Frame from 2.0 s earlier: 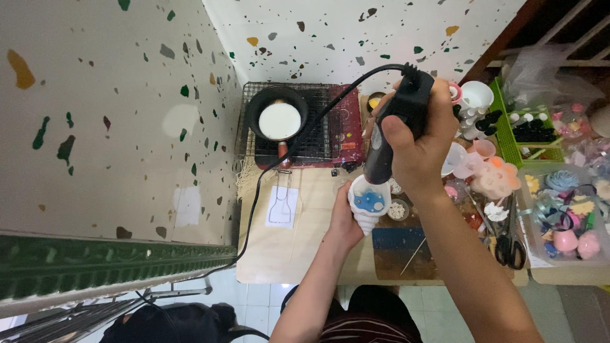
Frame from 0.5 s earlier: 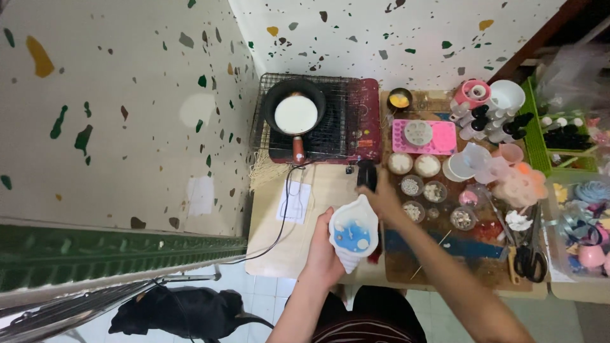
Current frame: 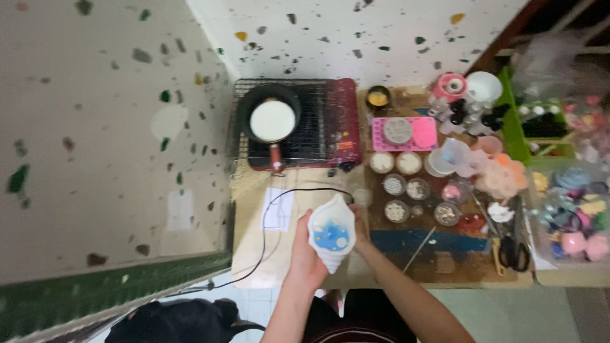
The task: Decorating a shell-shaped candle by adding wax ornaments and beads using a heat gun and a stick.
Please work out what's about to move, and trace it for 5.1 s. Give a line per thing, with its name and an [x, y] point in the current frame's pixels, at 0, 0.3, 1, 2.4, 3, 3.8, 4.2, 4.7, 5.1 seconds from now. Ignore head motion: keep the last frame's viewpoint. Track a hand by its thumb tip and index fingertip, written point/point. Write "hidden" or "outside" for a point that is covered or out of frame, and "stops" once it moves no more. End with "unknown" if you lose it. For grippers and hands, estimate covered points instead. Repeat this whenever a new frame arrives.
white shell-shaped candle with blue wax: [332, 233] [338, 228] [380, 219] [426, 226] [426, 230] [427, 233] [422, 233] [396, 213] [397, 204]
black heat gun with red tip: [351, 203] [352, 199] [332, 235] stops
left hand: [309, 210]/[343, 205] [318, 207]/[347, 204] [363, 196]/[395, 189] [397, 200]/[430, 204] [398, 203]/[430, 203] [398, 204]/[429, 207] [395, 204]/[426, 206] [370, 192]/[405, 184] [367, 184]/[395, 179]
right hand: [347, 214]/[355, 212] [352, 217]/[357, 215] [449, 226]/[452, 223] [454, 205]/[452, 198] [443, 205]/[451, 196] [440, 207]/[449, 198] [437, 207]/[453, 201] [420, 205]/[420, 202] [391, 184]/[382, 186]

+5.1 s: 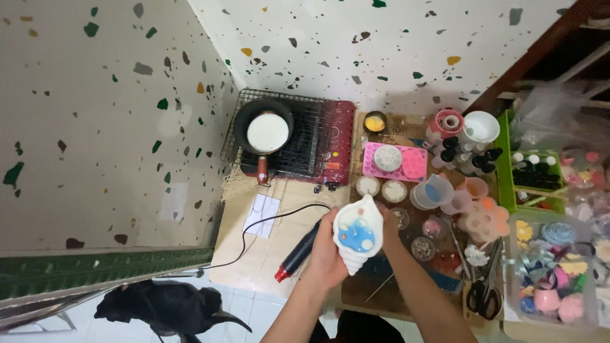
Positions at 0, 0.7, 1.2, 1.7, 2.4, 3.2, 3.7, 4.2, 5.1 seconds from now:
white shell-shaped candle with blue wax: [358, 233] [360, 232] [373, 251] [381, 260] [369, 257] [381, 258] [390, 257] stops
left hand: [334, 210]/[361, 209] [336, 209]/[360, 210] [354, 219]/[379, 224] [364, 225]/[387, 232] [354, 228]/[386, 231] [366, 230]/[397, 233] [372, 227]/[408, 231] [375, 224]/[404, 230] [375, 225]/[400, 235]
right hand: [374, 209]/[367, 210] [380, 206]/[380, 204] [386, 230]/[378, 218] [389, 240]/[375, 226] [438, 242]/[441, 236] [430, 225]/[433, 220] [433, 229]/[439, 230] [427, 248]/[423, 245] [399, 249]/[404, 241]

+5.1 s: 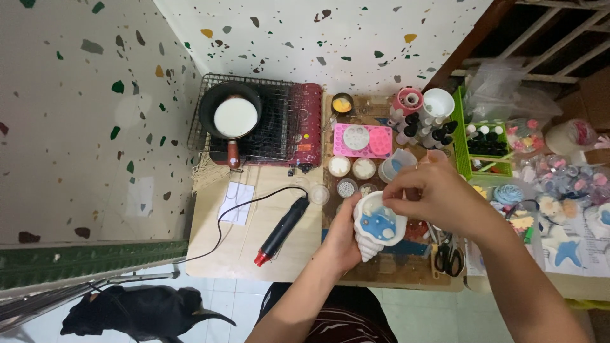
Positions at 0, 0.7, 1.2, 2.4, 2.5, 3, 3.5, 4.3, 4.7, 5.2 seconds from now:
white shell-shaped candle with blue wax: [378, 224] [377, 224] [376, 224] [369, 217] [351, 214] [335, 221] [351, 226] [360, 226] [362, 220] [374, 215]
left hand: [358, 195]/[382, 202] [355, 196]/[382, 207] [354, 195]/[383, 203] [347, 192]/[374, 211] [330, 191]/[362, 193] [315, 199]/[346, 195] [329, 203]/[359, 202] [336, 202]/[363, 202] [339, 197]/[365, 196] [350, 193]/[376, 193]
right hand: [383, 210]/[387, 202] [400, 213]/[398, 203] [402, 216]/[396, 201] [404, 201]/[404, 191] [417, 185]/[419, 179] [412, 214]/[416, 212] [400, 202]/[407, 195] [401, 204]/[408, 201] [408, 212]/[403, 212] [380, 229]/[380, 221]

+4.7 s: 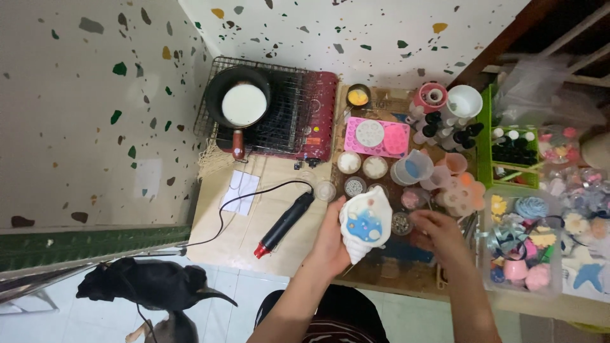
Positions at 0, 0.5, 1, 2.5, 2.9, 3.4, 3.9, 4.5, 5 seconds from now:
white shell-shaped candle with blue wax: [365, 224] [378, 220] [376, 221] [379, 233] [380, 230] stops
left hand: [343, 198]/[371, 199] [354, 195]/[383, 197] [355, 195]/[385, 200] [358, 200]/[386, 206] [357, 200]/[385, 209] [354, 199]/[382, 207] [357, 198]/[386, 206] [356, 197]/[385, 205] [359, 196]/[390, 205]
right hand: [417, 218]/[411, 217] [381, 240]/[382, 231] [381, 236]/[380, 225] [389, 219]/[386, 207] [406, 215]/[401, 199] [404, 237]/[396, 220] [393, 235]/[399, 222] [399, 245]/[406, 230] [405, 245]/[413, 231]

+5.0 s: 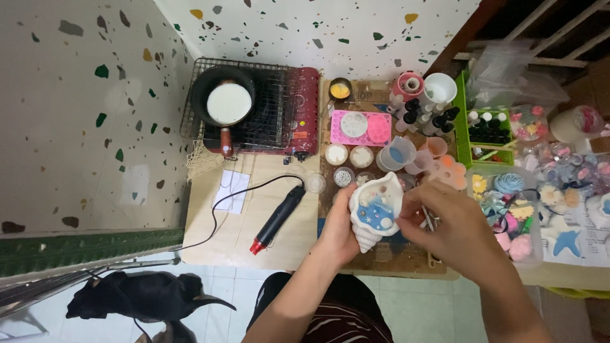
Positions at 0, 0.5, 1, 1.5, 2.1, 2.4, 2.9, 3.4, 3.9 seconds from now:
right hand: [400, 223]/[407, 208] [412, 224]/[407, 206] [417, 225]/[410, 207] [419, 222]/[411, 209] [410, 223]/[399, 208] [413, 224]/[400, 209] [408, 233]/[398, 219] stops

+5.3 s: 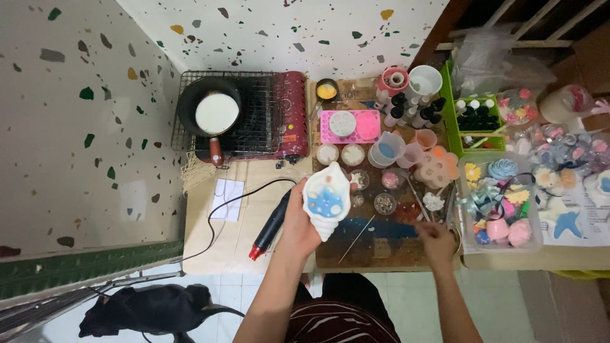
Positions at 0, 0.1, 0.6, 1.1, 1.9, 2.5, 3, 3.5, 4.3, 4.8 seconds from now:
white shell-shaped candle with blue wax: [326, 200] [325, 200] [322, 206] [314, 212] [192, 196] [182, 194] [165, 191] [251, 238] [263, 190] [259, 192]
black heat gun with red tip: [272, 225] [272, 225] [272, 225] [272, 225] [220, 235] [256, 232] [239, 235] [175, 162] [114, 167] [114, 168]
left hand: [307, 179]/[338, 170] [306, 179]/[336, 171] [305, 184]/[335, 175] [289, 189]/[326, 178] [165, 178]/[197, 166] [162, 173]/[190, 161] [148, 172]/[169, 157] [241, 216]/[264, 216] [249, 173]/[269, 167] [245, 173]/[267, 169]
right hand: [418, 227]/[422, 225] [409, 233]/[411, 232] [393, 224]/[399, 223] [354, 243]/[357, 241] [252, 242]/[236, 234] [280, 247]/[268, 236] [270, 221]/[290, 203] [213, 161]/[242, 128] [158, 190]/[203, 138] [159, 188]/[203, 140]

